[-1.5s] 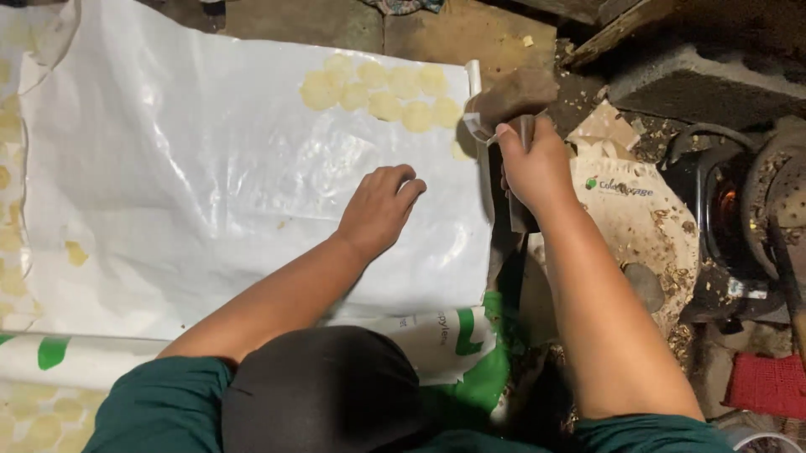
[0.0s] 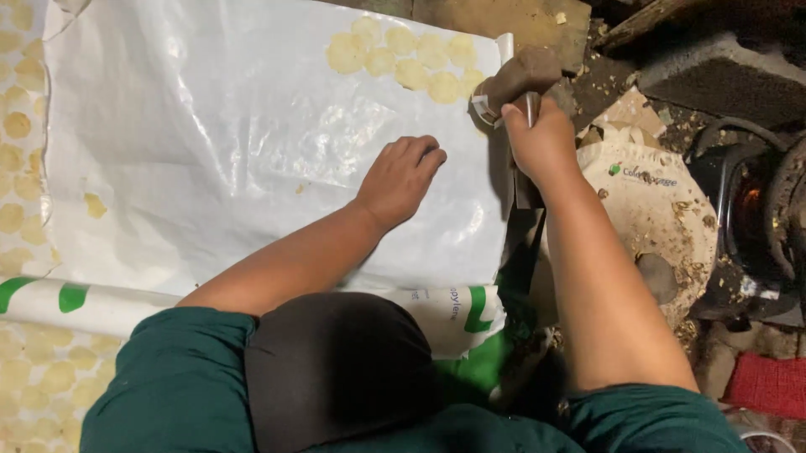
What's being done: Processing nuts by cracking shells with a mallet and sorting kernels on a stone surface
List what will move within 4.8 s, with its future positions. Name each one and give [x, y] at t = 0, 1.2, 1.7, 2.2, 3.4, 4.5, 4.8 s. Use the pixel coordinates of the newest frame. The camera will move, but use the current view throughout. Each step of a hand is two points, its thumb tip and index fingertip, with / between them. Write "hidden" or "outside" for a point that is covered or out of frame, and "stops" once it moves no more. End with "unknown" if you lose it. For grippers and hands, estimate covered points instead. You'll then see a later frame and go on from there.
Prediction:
wooden-handled mallet: [523, 91] [493, 175] stops
left hand: [435, 166]/[441, 156] [404, 173]/[401, 111] unknown
right hand: [509, 106]/[539, 107] [536, 217]/[543, 192] [743, 284]/[735, 286] [770, 324]/[791, 307] [783, 315]/[779, 301] [791, 327]/[779, 317] [790, 304]/[776, 286]

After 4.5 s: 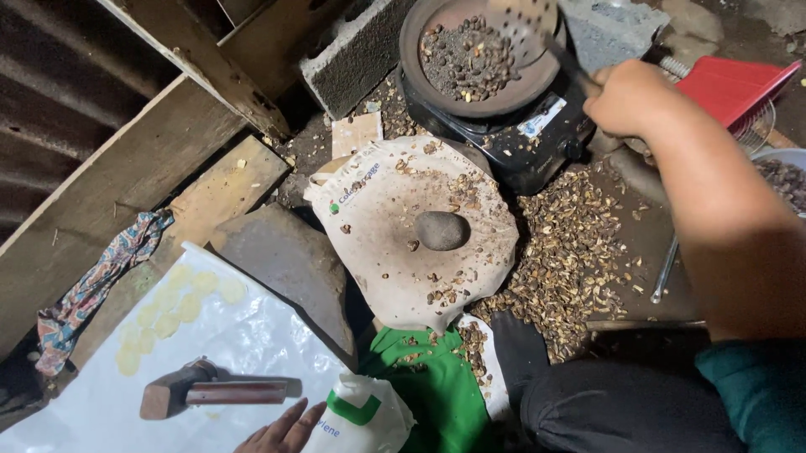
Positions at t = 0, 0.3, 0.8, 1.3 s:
perforated metal skimmer: [554, 53] [516, 91] [539, 29] [544, 62]
right hand: [601, 108]/[594, 105] [558, 113]/[543, 107] [575, 102]/[577, 65] [592, 116]/[590, 95]

